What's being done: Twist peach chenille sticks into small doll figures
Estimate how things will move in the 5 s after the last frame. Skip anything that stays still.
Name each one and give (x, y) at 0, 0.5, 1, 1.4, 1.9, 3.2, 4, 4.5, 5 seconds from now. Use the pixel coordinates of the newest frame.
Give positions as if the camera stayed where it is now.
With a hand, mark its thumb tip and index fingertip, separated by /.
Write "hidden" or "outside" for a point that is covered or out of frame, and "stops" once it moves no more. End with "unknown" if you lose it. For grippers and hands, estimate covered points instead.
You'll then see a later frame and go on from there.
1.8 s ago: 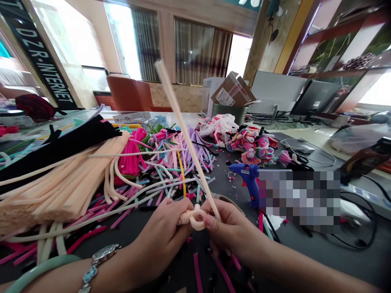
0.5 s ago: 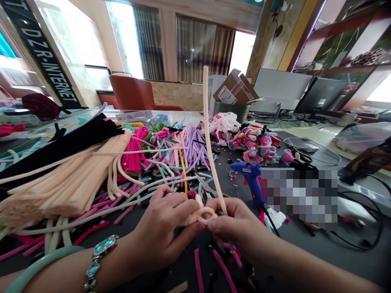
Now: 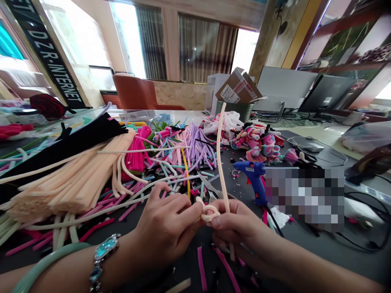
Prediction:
long peach chenille stick: (221, 173) (224, 169) (229, 155) (228, 152) (228, 154) (231, 136) (192, 130) (152, 148) (230, 123)
left hand: (197, 215)/(201, 215) (197, 212)/(201, 209) (198, 208)/(198, 209) (195, 212)/(196, 212) (196, 213)/(197, 215) (197, 214)/(193, 225) (196, 219)/(191, 233) (199, 220)/(194, 235) (201, 215)/(190, 228)
right hand: (208, 223)/(213, 222) (206, 214)/(211, 222) (204, 209)/(204, 222) (202, 216)/(196, 223) (206, 207)/(204, 220) (200, 227)/(209, 223) (206, 221)/(207, 225) (203, 225)/(207, 233) (211, 209)/(214, 219)

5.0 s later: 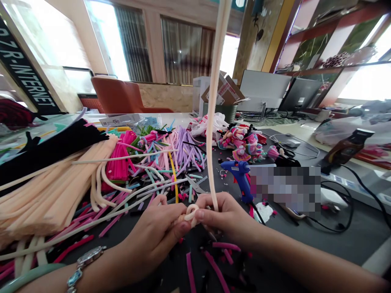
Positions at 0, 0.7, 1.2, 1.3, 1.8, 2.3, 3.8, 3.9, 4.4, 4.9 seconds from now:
long peach chenille stick: (210, 126) (223, 146) (230, 146) (226, 151) (232, 142) (227, 144) (191, 144) (184, 148) (197, 141) (188, 137)
left hand: (187, 220)/(177, 235) (190, 219)/(182, 234) (194, 217)/(181, 233) (193, 216)/(183, 233) (194, 218)/(183, 233) (192, 217)/(190, 231) (190, 219)/(174, 235) (191, 219)/(175, 235) (192, 223)/(180, 233) (186, 222)/(186, 222)
right hand: (195, 213)/(200, 223) (197, 216)/(204, 219) (196, 205)/(202, 218) (196, 207)/(201, 219) (196, 213)/(202, 225) (194, 209)/(194, 217) (195, 208)/(196, 223) (195, 211)/(196, 226) (194, 220)/(197, 222) (191, 229)/(195, 221)

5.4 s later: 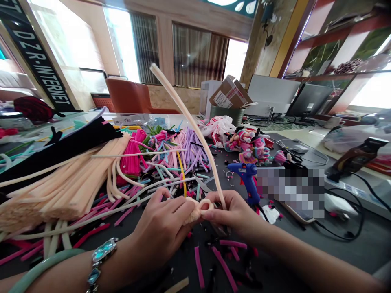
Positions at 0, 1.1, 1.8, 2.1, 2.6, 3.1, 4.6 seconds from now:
long peach chenille stick: (200, 137) (215, 139) (199, 143) (222, 146) (233, 136) (242, 129) (212, 134)
left hand: (194, 214)/(200, 214) (196, 214)/(194, 222) (201, 210)/(191, 224) (203, 214)/(198, 221) (198, 205)/(199, 214) (200, 206)/(202, 219) (201, 203)/(200, 218)
right hand: (202, 216)/(203, 216) (206, 206)/(202, 211) (203, 206)/(200, 215) (209, 199)/(206, 209) (204, 205)/(208, 214) (202, 209)/(200, 208) (202, 207)/(204, 203)

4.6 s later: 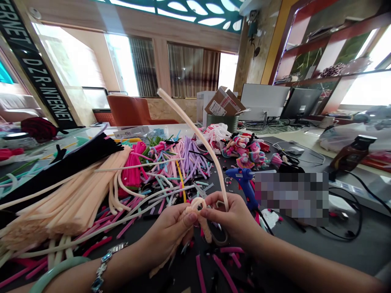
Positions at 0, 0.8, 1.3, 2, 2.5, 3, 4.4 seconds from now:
twisted peach chenille doll figure: (197, 208) (194, 209) (194, 210) (196, 212) (196, 211) (196, 215) (199, 216)
long peach chenille stick: (205, 143) (180, 163) (202, 264) (222, 263) (207, 253) (201, 251) (186, 142)
left hand: (198, 210)/(199, 224) (198, 212)/(200, 228) (198, 213)/(201, 228) (199, 215)/(200, 230) (198, 214)/(202, 227) (200, 216)/(203, 233) (199, 219)/(201, 230)
right hand: (199, 213)/(202, 210) (204, 210)/(203, 209) (205, 214)/(202, 214) (206, 216)/(203, 219) (200, 217)/(201, 202) (202, 218)/(203, 212) (203, 202)/(204, 211)

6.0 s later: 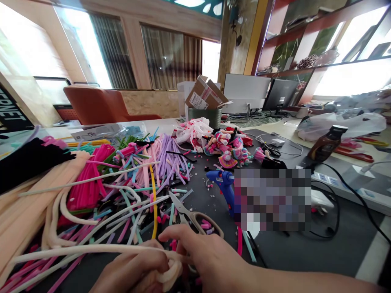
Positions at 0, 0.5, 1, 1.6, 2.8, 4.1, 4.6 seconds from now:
twisted peach chenille doll figure: (170, 271) (173, 270) (168, 269) (159, 264) (153, 258) (158, 256) (161, 265)
long peach chenille stick: (107, 249) (109, 257) (96, 250) (101, 233) (123, 210) (128, 203) (144, 187)
right hand: outside/(158, 241) outside/(165, 228) (158, 291)/(172, 239) (160, 271)/(164, 258) (168, 259)/(160, 259) (173, 250)/(166, 253) (165, 266)/(163, 276)

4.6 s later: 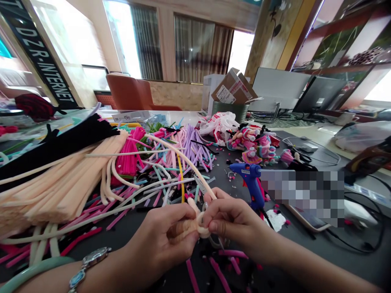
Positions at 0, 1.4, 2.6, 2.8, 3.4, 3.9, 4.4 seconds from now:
twisted peach chenille doll figure: (197, 225) (195, 218) stops
long peach chenille stick: (186, 160) (193, 165) (184, 160) (190, 164) stops
left hand: (198, 233)/(194, 236) (196, 222)/(194, 230) (197, 223)/(197, 231) (197, 222)/(196, 230) (198, 224)/(196, 231) stops
right hand: (205, 225)/(202, 233) (200, 234)/(201, 216) (198, 225)/(200, 220) (198, 226)/(199, 221) stops

